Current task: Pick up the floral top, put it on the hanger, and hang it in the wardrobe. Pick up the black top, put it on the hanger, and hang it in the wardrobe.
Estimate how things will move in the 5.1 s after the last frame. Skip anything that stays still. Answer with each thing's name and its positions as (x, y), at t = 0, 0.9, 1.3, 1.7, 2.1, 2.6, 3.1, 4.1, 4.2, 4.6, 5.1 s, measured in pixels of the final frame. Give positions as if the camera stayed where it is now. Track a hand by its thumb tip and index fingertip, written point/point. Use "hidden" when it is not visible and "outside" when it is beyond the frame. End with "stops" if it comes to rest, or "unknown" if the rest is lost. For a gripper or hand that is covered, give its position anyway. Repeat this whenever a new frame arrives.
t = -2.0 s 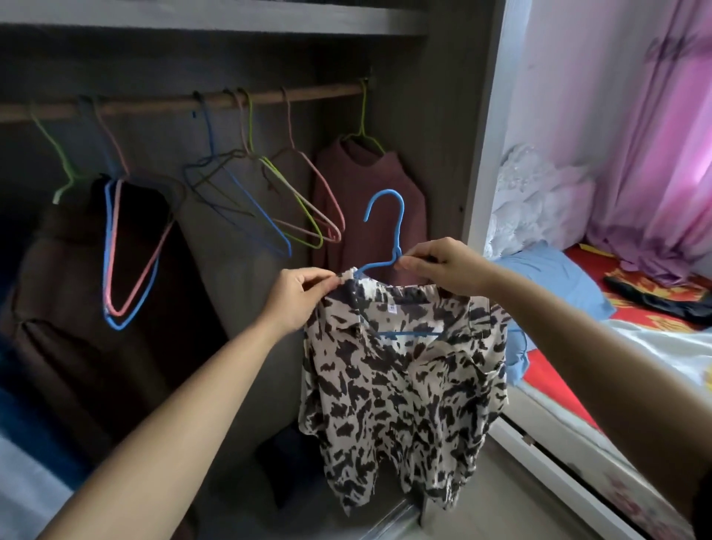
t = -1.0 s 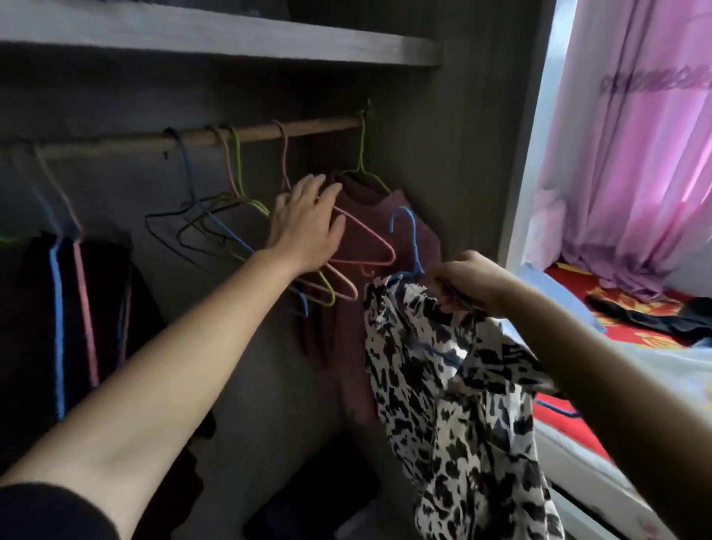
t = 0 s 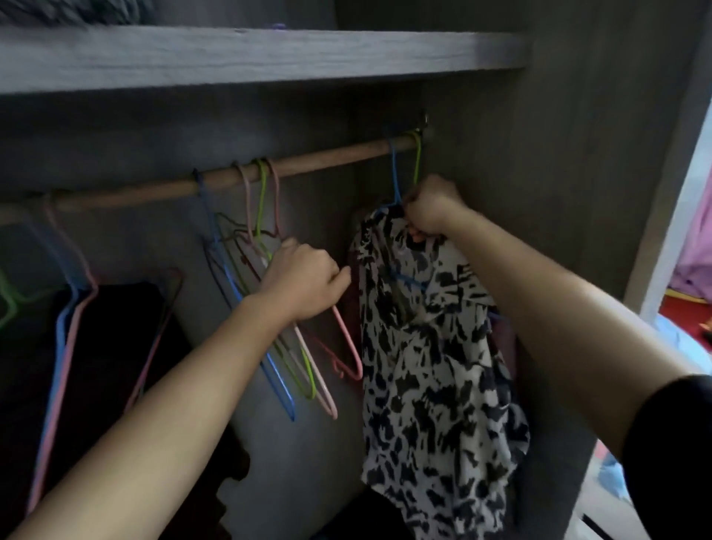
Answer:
black and white floral top: (436, 373) (419, 429) stops
lime green hanger: (278, 312) (265, 328) stops
coral pink hanger: (334, 323) (295, 315) stops
pale pink hanger: (306, 345) (261, 366) stops
blue hanger: (236, 295) (199, 387) stops
left hand: (350, 264)/(321, 284) outside/(368, 475) outside unknown
right hand: (408, 204)/(406, 210) outside/(557, 509) unknown

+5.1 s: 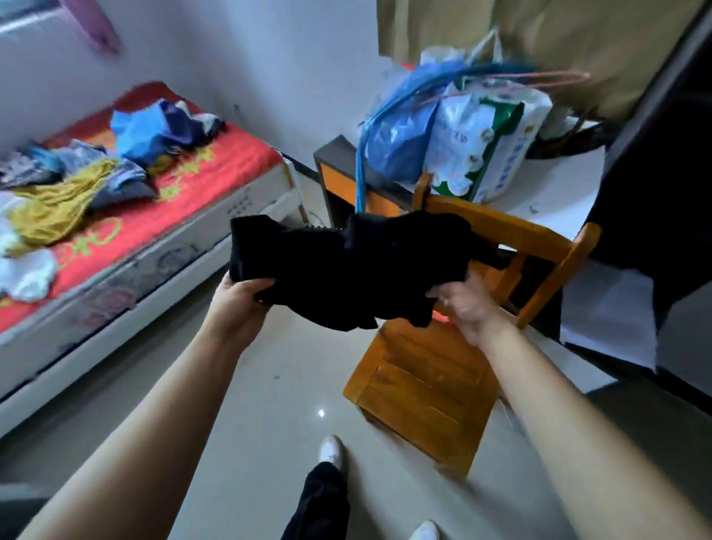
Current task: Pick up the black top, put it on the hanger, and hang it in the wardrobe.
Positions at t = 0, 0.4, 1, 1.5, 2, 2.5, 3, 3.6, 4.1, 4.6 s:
black long-sleeved top: (356, 267) (181, 343) outside outside outside outside hidden hidden hidden outside
left hand: (276, 287)/(271, 256) (83, 277)/(91, 242) outside outside outside outside unknown
right hand: (424, 294)/(419, 270) (305, 319)/(316, 315) outside outside outside outside unknown

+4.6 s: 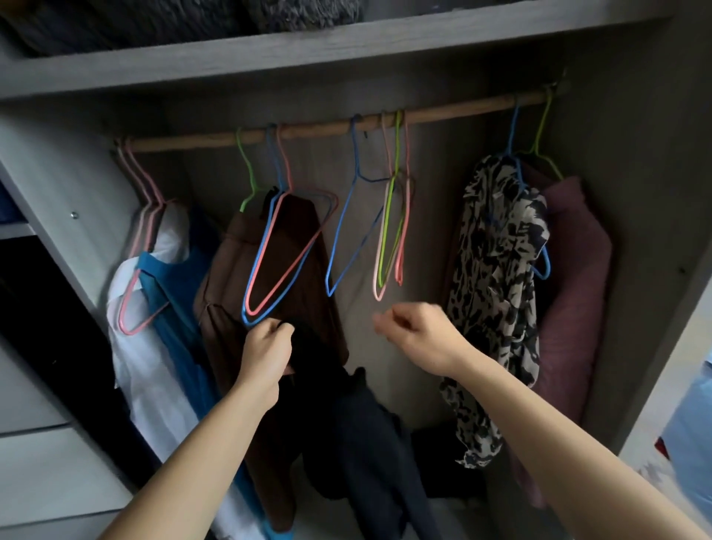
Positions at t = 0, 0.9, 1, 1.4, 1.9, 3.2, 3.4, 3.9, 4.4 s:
black long-sleeved top: (356, 434) (292, 440) (302, 438) (334, 437) (318, 469) outside outside outside (507, 486)
lime green hanger: (388, 223) (407, 206) (413, 198) (430, 215) (441, 353) outside outside outside outside
left hand: (289, 329)/(293, 334) (294, 335)/(284, 338) (300, 334)/(291, 336) (316, 332)/(308, 336) (328, 351)/(323, 349) (376, 397)/(384, 388) (414, 414)/(428, 406) (448, 396)/(461, 386) (491, 343)/(492, 304)
right hand: (375, 315)/(388, 338) (417, 196)/(415, 215) (414, 191)/(416, 207) (417, 216)/(434, 222) (451, 325)/(451, 341) outside (500, 500)/(480, 512) (503, 456)/(482, 464) (594, 422)/(572, 443)

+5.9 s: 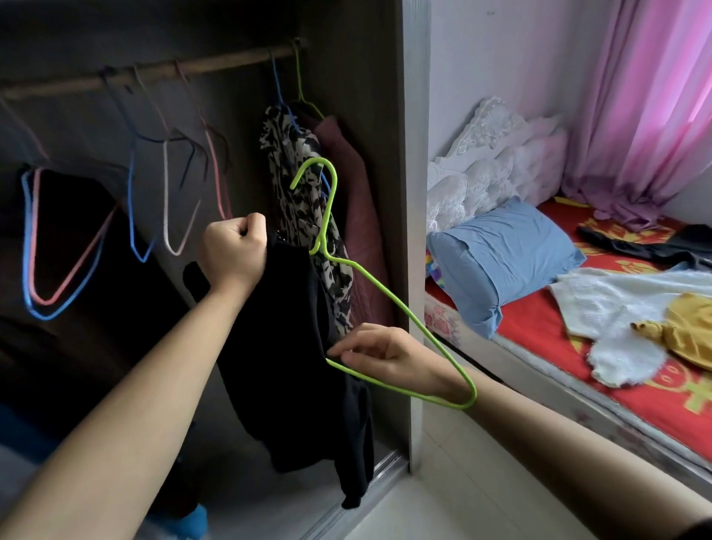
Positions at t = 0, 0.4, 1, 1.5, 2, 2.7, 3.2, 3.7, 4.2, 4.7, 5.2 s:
black long-sleeved top: (289, 362) (295, 376) (313, 354) (322, 357) (347, 369) (327, 365) (367, 385) (351, 373) (363, 350) (348, 370) (343, 360)
lime green hanger: (345, 295) (335, 261) (316, 236) (314, 245) (305, 254) (290, 273) (342, 284) (399, 286) (360, 270) (357, 263) (327, 263)
left hand: (254, 220)/(242, 253) (246, 218)/(244, 253) (224, 216)/(230, 241) (229, 227)/(228, 250) (329, 231)/(304, 258) (294, 260)/(275, 277) (370, 286)/(347, 296) (296, 259)/(292, 271) (310, 272)/(315, 277) (268, 275)/(271, 289) (281, 288)/(281, 296)
right hand: (343, 354)/(330, 347) (331, 363)/(326, 333) (372, 342)/(386, 327) (431, 319)/(442, 291) (444, 293)/(439, 298) (437, 334)/(436, 315) (374, 305)/(371, 283) (413, 291)/(415, 299) (381, 267)/(380, 272) (378, 265)/(376, 269) (360, 263)/(365, 265)

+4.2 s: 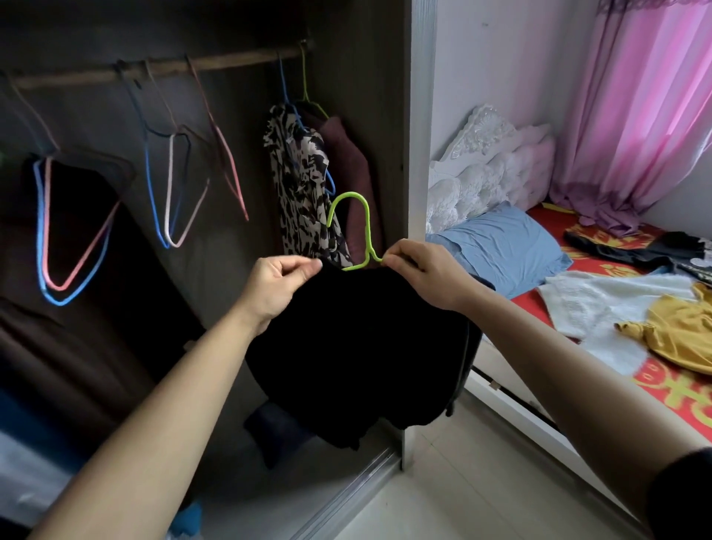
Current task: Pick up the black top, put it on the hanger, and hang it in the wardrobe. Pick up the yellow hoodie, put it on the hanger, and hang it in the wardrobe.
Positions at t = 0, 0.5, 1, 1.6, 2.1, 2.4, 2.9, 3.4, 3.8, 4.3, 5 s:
black long-sleeved top: (362, 345) (346, 365) (341, 355) (344, 342) (378, 352) (343, 287) (290, 213) (294, 236) (291, 229) (291, 229) hidden
lime green hanger: (368, 261) (365, 254) (335, 254) (296, 245) (302, 224) (274, 152) (231, 81) (233, 108) (233, 108) hidden hidden
coral pink hanger: (228, 167) (228, 167) (228, 167) (228, 167) (228, 167) (228, 167) (210, 159) (204, 167) (204, 167) hidden hidden
left hand: (319, 263)/(323, 268) (276, 266)/(279, 279) (290, 278)/(289, 286) (261, 273)/(254, 268) (264, 248)/(256, 238) (246, 206)/(220, 196) (223, 210)/(220, 225) (227, 233)/(219, 222) (293, 296)/(282, 273) (543, 392)/(521, 346) outside/(709, 357)
right hand: (387, 258)/(385, 264) (384, 257)/(381, 262) (367, 255)/(371, 257) (351, 256)/(359, 271) (347, 231)/(355, 242) (305, 172)/(314, 196) (256, 103)/(260, 119) (275, 167)/(287, 156) (388, 280)/(400, 256) (656, 451)/(705, 403) outside

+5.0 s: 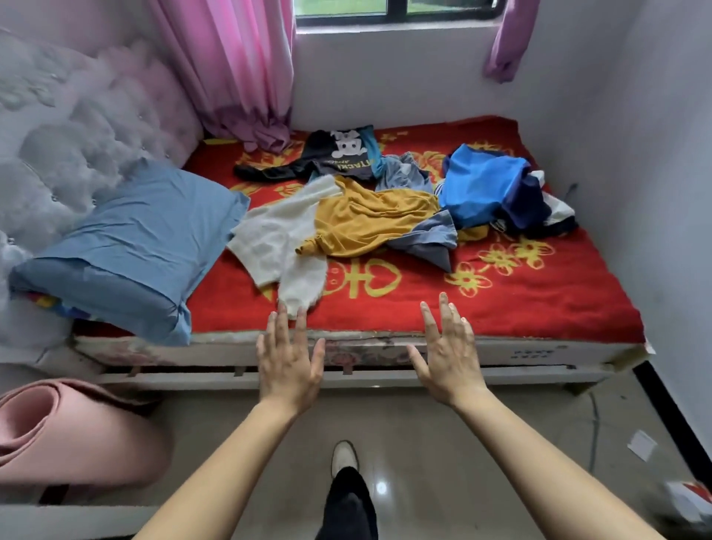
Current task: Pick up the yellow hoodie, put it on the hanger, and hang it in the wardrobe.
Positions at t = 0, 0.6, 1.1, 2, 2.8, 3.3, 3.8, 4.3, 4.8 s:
yellow hoodie: (373, 217) (373, 217) (373, 217) (371, 246) (378, 277) (374, 285) (368, 290) (376, 265) (328, 221)
left hand: (320, 342)/(300, 308) (332, 243)/(318, 223) (322, 250)/(309, 236) (319, 298)/(318, 302) (350, 262)/(338, 265) (373, 241)/(366, 237) (373, 278)/(371, 279) (363, 231)/(358, 246) (309, 172)/(308, 178)
right hand: (409, 348)/(428, 303) (401, 254)/(410, 226) (377, 244)/(379, 225) (371, 271)/(377, 276) (401, 259)/(411, 263) (399, 282)/(399, 280) (381, 271)/(402, 290) (415, 250)/(412, 243) (323, 197)/(329, 213)

